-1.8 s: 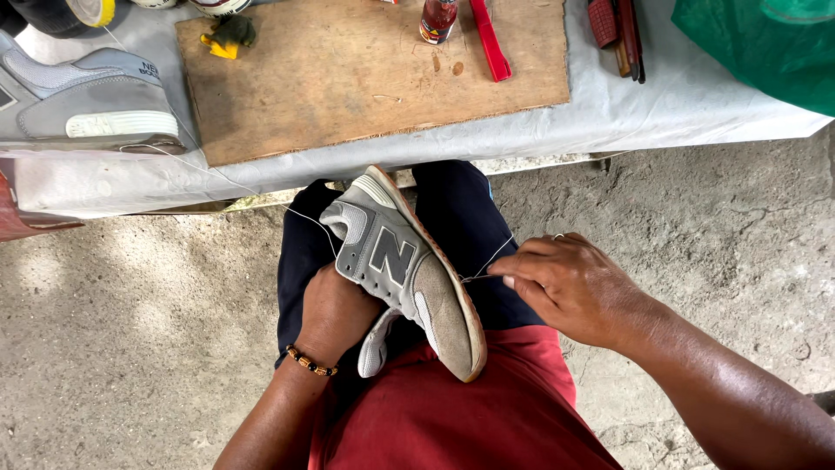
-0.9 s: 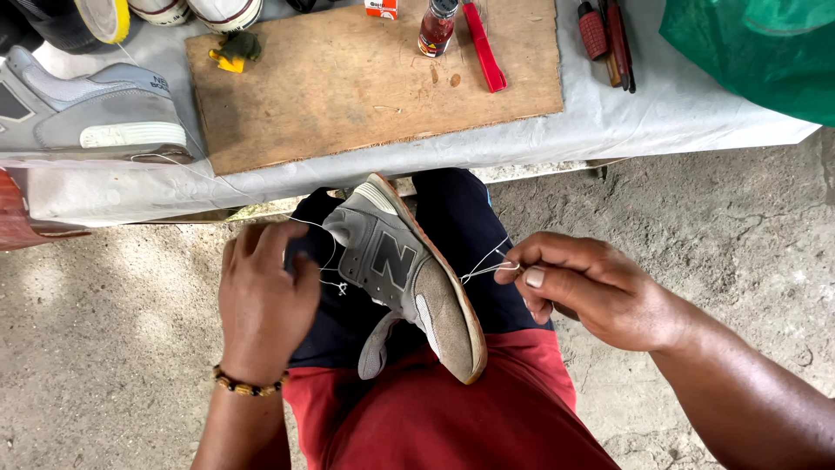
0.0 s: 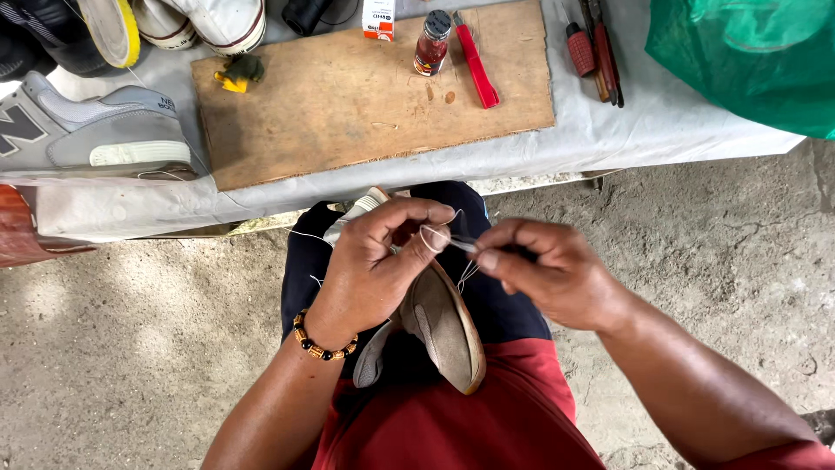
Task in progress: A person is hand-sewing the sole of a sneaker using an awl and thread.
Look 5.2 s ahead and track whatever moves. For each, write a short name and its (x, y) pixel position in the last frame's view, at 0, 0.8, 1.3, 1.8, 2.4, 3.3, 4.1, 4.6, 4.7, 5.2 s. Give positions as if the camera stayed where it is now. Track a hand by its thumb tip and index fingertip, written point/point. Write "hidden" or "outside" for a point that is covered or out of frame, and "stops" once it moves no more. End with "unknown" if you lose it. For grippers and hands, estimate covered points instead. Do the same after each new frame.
grey New Balance sneaker: (420, 292) (420, 292) (411, 288) stops
sewing awl: (489, 251) (532, 268) (483, 283) (521, 283) (484, 296) (481, 289) (483, 308) (496, 326) (495, 325) (492, 319)
white sewing thread: (437, 239) (457, 239) (454, 246) (486, 281) (465, 284) (465, 273) (475, 264) stops
left hand: (444, 232)/(453, 216) (355, 214)/(360, 194) (379, 281)/(378, 268) (356, 261)/(356, 275) (380, 269)/(385, 274) (421, 337)/(432, 294) (434, 341)/(437, 302) (429, 342)/(437, 303) (430, 342)/(441, 305) (441, 340)/(442, 316)
right hand: (483, 263)/(475, 255) (508, 255)/(488, 259) (481, 293)/(461, 270) (498, 303)/(485, 282) (455, 327)/(478, 307) (454, 326)/(468, 276) (505, 320)/(467, 294) (526, 341)/(487, 317) (527, 342)/(488, 318) (531, 331)/(489, 313)

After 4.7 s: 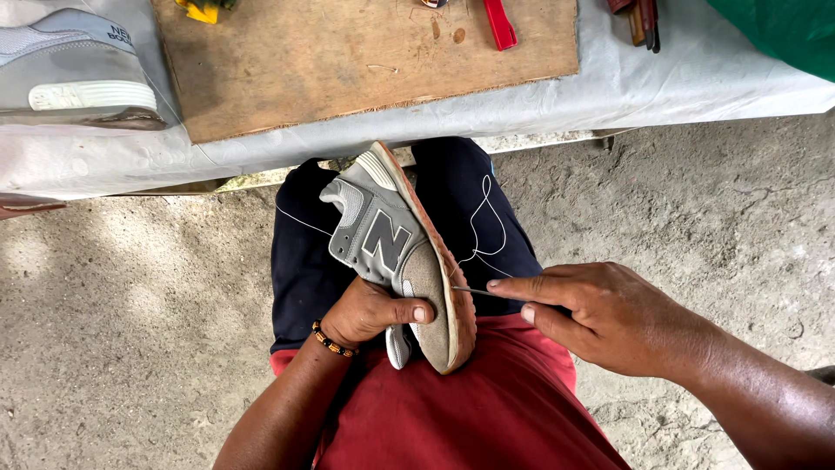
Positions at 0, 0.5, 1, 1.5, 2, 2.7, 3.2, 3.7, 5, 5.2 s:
sewing awl: (498, 295) (495, 289) (475, 289) (486, 293) (504, 272) (510, 269) (488, 273) (506, 272) (525, 262) (509, 280)
left hand: (428, 311)/(441, 271) (440, 309)/(442, 283) (452, 309)/(457, 287) (455, 306)/(457, 291) (344, 234)/(384, 230) (328, 243)/(336, 260) (359, 213)/(371, 228) (355, 228)/(363, 238) (368, 245)/(365, 255) (360, 248)/(355, 258)
right hand: (532, 313)/(491, 287) (537, 302)/(492, 281) (511, 298)/(472, 286) (492, 299)/(457, 298) (517, 275)/(489, 268) (518, 272)/(491, 265) (495, 274)/(482, 282) (483, 275)/(498, 287) (495, 282)/(501, 282) (467, 307)/(484, 287)

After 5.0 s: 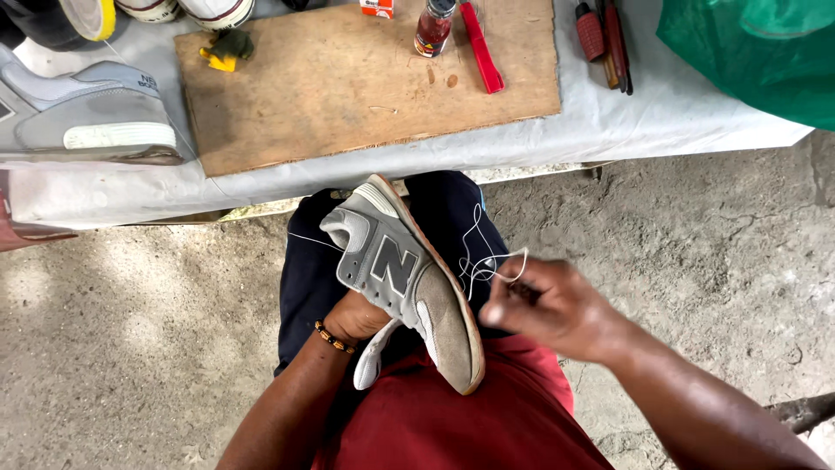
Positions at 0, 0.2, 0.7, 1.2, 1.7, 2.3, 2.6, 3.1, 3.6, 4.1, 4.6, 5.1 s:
sewing awl: (515, 289) (501, 306) (503, 299) (493, 291) (492, 288) (510, 299) (568, 310) (579, 289) (497, 272) (659, 200) (523, 254) (557, 318)
white sewing thread: (483, 261) (475, 270) (475, 265) (480, 266) (481, 264) (484, 271) (498, 283) (511, 254) (505, 242) (525, 237) (466, 245) (490, 286)
left hand: (366, 274)/(363, 283) (359, 276)/(354, 286) (321, 263)/(310, 278) (325, 265)/(312, 281) (324, 264)/(313, 279) (324, 257)/(313, 260) (405, 265)/(401, 242) (494, 256)/(478, 265) (518, 232)/(529, 213) (362, 236)/(366, 220) (369, 266)/(364, 250) (364, 254)/(363, 249)
right hand: (487, 308)/(493, 308) (461, 333)/(477, 314) (504, 305)/(490, 303) (508, 292)/(492, 289) (510, 285)/(487, 283) (515, 299)/(497, 300) (549, 282)/(517, 299) (558, 319)/(526, 293) (461, 272)/(476, 282) (606, 171)/(600, 163) (502, 260)/(483, 235) (528, 288)/(533, 321)

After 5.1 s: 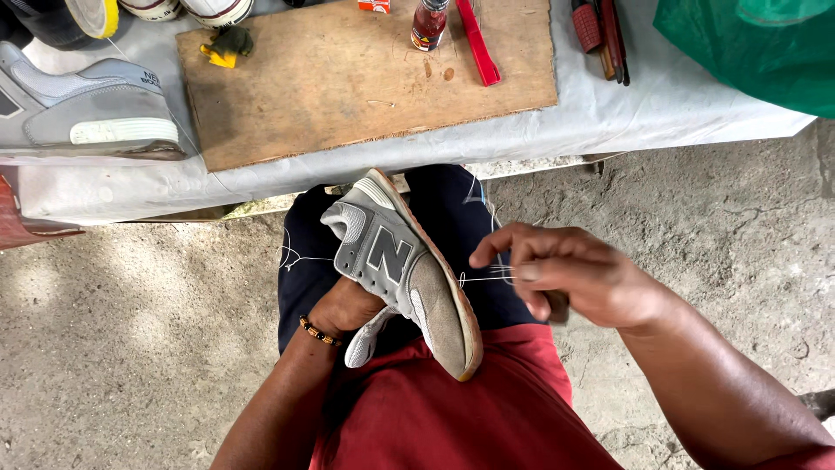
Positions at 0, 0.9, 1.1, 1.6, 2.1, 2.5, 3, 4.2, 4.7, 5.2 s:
sewing awl: (555, 300) (487, 286) (489, 288) (484, 295) (485, 290) (479, 273) (471, 251) (496, 312) (477, 312) (493, 298)
white sewing thread: (489, 272) (475, 279) (477, 281) (478, 281) (477, 278) (485, 262) (467, 253) stops
left hand: (366, 244)/(365, 239) (360, 257)/(368, 255) (373, 264)/(371, 265) (366, 278)/(351, 285) (376, 294)/(382, 281) (433, 351)/(443, 311) (433, 327)/(434, 294) (445, 328)/(444, 302) (456, 327)/(460, 315) (460, 322)/(458, 309)
right hand: (526, 271)/(531, 304) (450, 324)/(475, 292) (447, 324)/(475, 293) (452, 319)/(490, 306) (447, 322)/(471, 294) (491, 220)/(498, 196) (497, 279)/(472, 262) (539, 327)/(494, 305) (516, 324)/(476, 309) (502, 318)/(465, 307)

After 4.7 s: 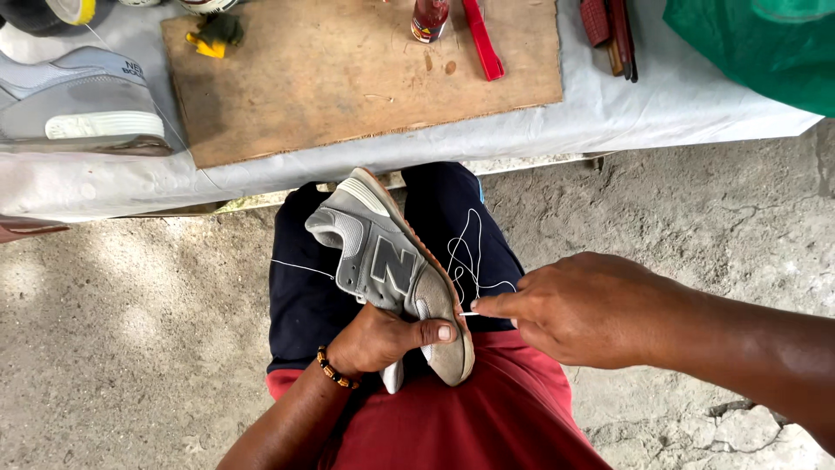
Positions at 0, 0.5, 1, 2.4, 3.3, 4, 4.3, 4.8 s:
grey New Balance sneaker: (403, 279) (402, 278) (419, 272) stops
sewing awl: (476, 313) (492, 300) (509, 286) (516, 281) stops
white sewing thread: (466, 260) (466, 260) (472, 251) (470, 244) stops
left hand: (455, 330)/(458, 317) (459, 325)/(457, 311) (374, 266)/(366, 278) (318, 251)/(326, 260) (358, 273)/(358, 277) (295, 250)/(294, 247) (399, 274)/(390, 264) (328, 246)/(334, 256)
right hand: (516, 326)/(475, 311) (502, 320)/(463, 308) (524, 293)/(486, 289) (524, 286)/(492, 281) stops

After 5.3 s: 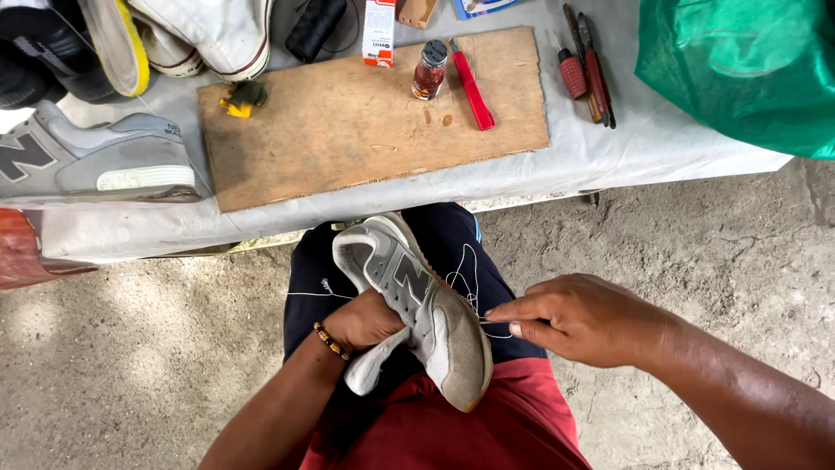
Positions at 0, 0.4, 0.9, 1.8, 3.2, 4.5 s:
grey New Balance sneaker: (420, 305) (419, 312) (420, 313) (410, 311) (409, 318) (409, 317)
white sewing thread: (465, 279) (465, 282) (465, 282) (479, 286) (472, 294) (473, 298)
left hand: (430, 307)/(440, 300) (419, 345)/(428, 333) (423, 333)/(436, 319) (392, 311)/(393, 310) (373, 327)/(361, 337) (375, 328)/(361, 337)
right hand: (514, 324)/(486, 316) (521, 333)/(489, 322) (482, 345)/(499, 337) (520, 327)/(520, 357) (501, 328)/(481, 324) (505, 319)/(486, 316)

